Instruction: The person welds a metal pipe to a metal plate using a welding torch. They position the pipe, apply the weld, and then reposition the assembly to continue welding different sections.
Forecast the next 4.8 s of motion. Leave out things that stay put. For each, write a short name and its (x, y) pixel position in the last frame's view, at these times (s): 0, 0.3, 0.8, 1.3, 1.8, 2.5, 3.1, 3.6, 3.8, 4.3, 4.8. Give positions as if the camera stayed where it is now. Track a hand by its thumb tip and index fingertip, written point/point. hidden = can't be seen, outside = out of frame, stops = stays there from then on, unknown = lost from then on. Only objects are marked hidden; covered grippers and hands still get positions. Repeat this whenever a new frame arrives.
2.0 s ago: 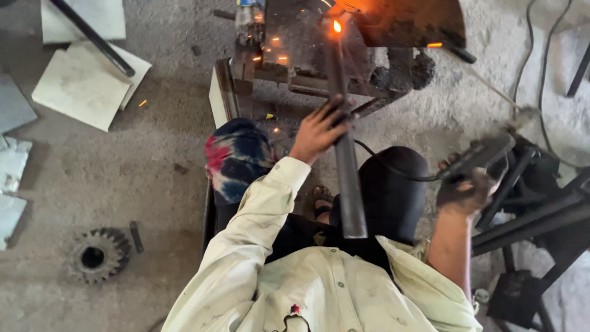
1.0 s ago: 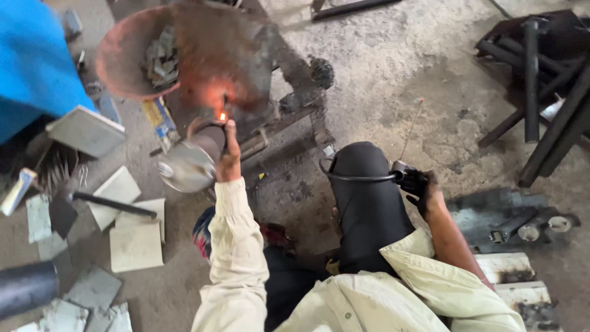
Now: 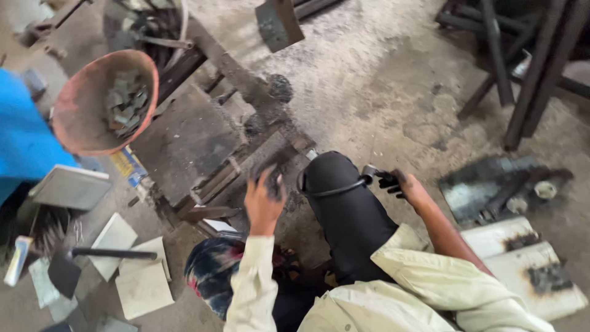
metal pipe with curved blue-grey plate (hoe): (490, 196) (490, 196) (490, 196) (474, 187) (410, 239) (346, 66) (236, 150) (168, 144) (187, 117) (204, 140) (195, 148)
welding electrode holder with cable: (383, 178) (386, 177) (364, 174) (364, 174) (364, 174) (364, 174) (364, 174) (364, 174) (364, 174) (364, 174) (356, 150)
left hand: (278, 176)/(273, 165) (256, 205)/(251, 197) (259, 204)/(256, 197) (248, 211)/(243, 208) (249, 197)/(241, 184) (229, 206)/(220, 196) (252, 226)/(226, 209) (189, 201)/(189, 202) (182, 198)/(188, 197) (202, 200)/(209, 200) (206, 209)/(204, 212)
right hand: (396, 172)/(383, 182) (392, 173)/(386, 179) (474, 224)/(453, 223) (505, 200)/(487, 191) (441, 195)/(434, 194) (361, 155)/(367, 121) (254, 168)/(245, 165) (121, 149)/(121, 138) (194, 162)/(190, 148) (380, 172)/(371, 186) (352, 135)/(356, 137)

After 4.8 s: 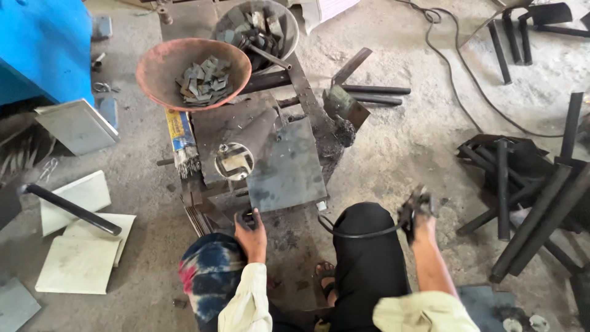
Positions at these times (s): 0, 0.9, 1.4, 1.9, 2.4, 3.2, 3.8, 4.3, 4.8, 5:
metal pipe with curved blue-grey plate (hoe): (272, 152) (283, 141) stops
welding electrode holder with cable: (413, 210) (341, 167) (335, 163) stops
left hand: (257, 206)/(249, 209) (266, 204)/(260, 193) (265, 202)/(259, 191) (266, 204)/(260, 191) (266, 203)/(261, 192) (266, 204)/(263, 198) (265, 204)/(260, 199) (265, 202)/(260, 201) (264, 203)/(258, 199) (264, 205)/(263, 209)
right hand: (414, 197)/(412, 201) (327, 177)/(345, 166) (309, 181)/(345, 156) (305, 181)/(338, 153) (309, 180)/(341, 156) stops

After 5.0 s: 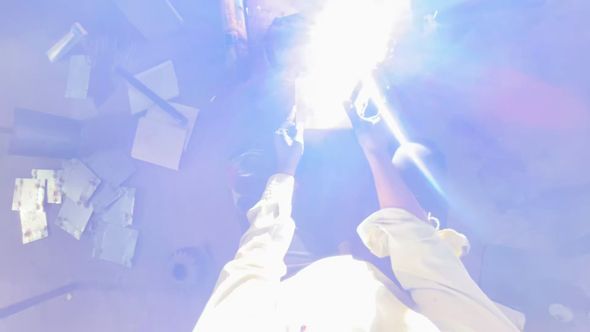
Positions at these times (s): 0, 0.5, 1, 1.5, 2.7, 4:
welding electrode holder with cable: (378, 79) (377, 77) (375, 72) (374, 72) (380, 70) (378, 66)
right hand: (345, 104)/(393, 77) (340, 104)/(387, 71) (341, 103)/(385, 66) (344, 102)/(386, 64) (349, 95)/(389, 69) (349, 94)/(384, 68)

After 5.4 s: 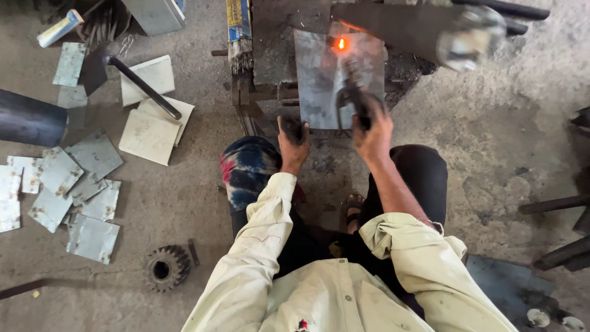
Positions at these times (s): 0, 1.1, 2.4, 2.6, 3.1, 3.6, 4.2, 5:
welding electrode holder with cable: (355, 92) (330, 74) (329, 76) (328, 74) (329, 78) (327, 81) (327, 78) (331, 74)
left hand: (307, 122)/(294, 118) (311, 121)/(305, 111) (312, 123)/(304, 103) (313, 124)/(304, 102) (313, 123)/(306, 107) (314, 123)/(306, 107) (313, 121)/(306, 108) (314, 123)/(303, 102)
right hand: (360, 116)/(367, 94) (345, 103)/(330, 73) (342, 104)/(332, 73) (343, 102)/(333, 74) (343, 104)/(333, 76) (342, 105)/(330, 76) (339, 109)/(331, 77) (342, 103)/(333, 72)

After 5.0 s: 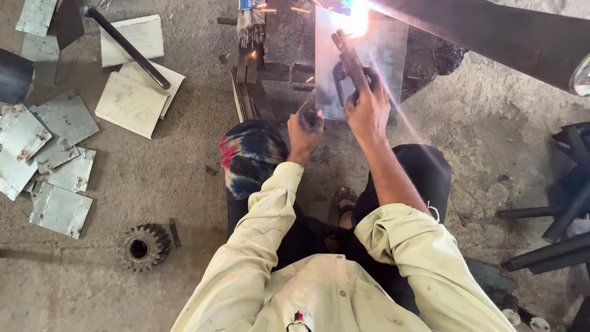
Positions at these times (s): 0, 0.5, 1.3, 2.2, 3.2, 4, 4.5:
metal pipe with curved blue-grey plate (hoe): (383, 37) (383, 37) (384, 38) (407, 48) (390, 7) (325, 71) (324, 83)
welding electrode holder with cable: (351, 63) (353, 62) (358, 62) (461, 113) (512, 100) (421, 82) (408, 80)
left hand: (321, 113)/(312, 89) (321, 112)/(316, 105) (320, 112)/(314, 93) (407, 33)/outside outside (339, 88)/(317, 69) (319, 119)/(306, 110)
right hand: (357, 96)/(355, 61) (360, 95)/(360, 59) (362, 93)/(366, 62) (492, 121)/(470, 102) (492, 98)/(518, 104) (385, 105)/(433, 84) (378, 106)/(420, 75)

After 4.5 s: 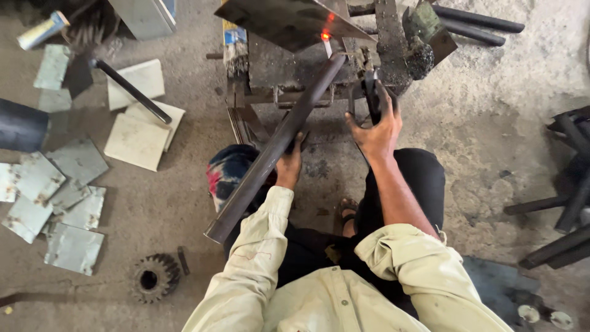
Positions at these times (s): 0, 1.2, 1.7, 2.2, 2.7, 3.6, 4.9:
welding electrode holder with cable: (371, 90) (360, 76) (378, 75) (368, 73) (360, 79) (367, 73) (361, 79)
left hand: (301, 135)/(289, 128) (298, 127)/(284, 117) (299, 120)/(288, 108) (301, 126)/(285, 112) (306, 134)/(294, 123) (305, 134)/(292, 117) (305, 132)/(290, 111)
right hand: (348, 117)/(379, 84) (342, 106)/(366, 70) (360, 102)/(387, 68) (356, 106)/(376, 68) (354, 108)/(370, 68) (356, 103)/(378, 67) (354, 107)/(371, 69)

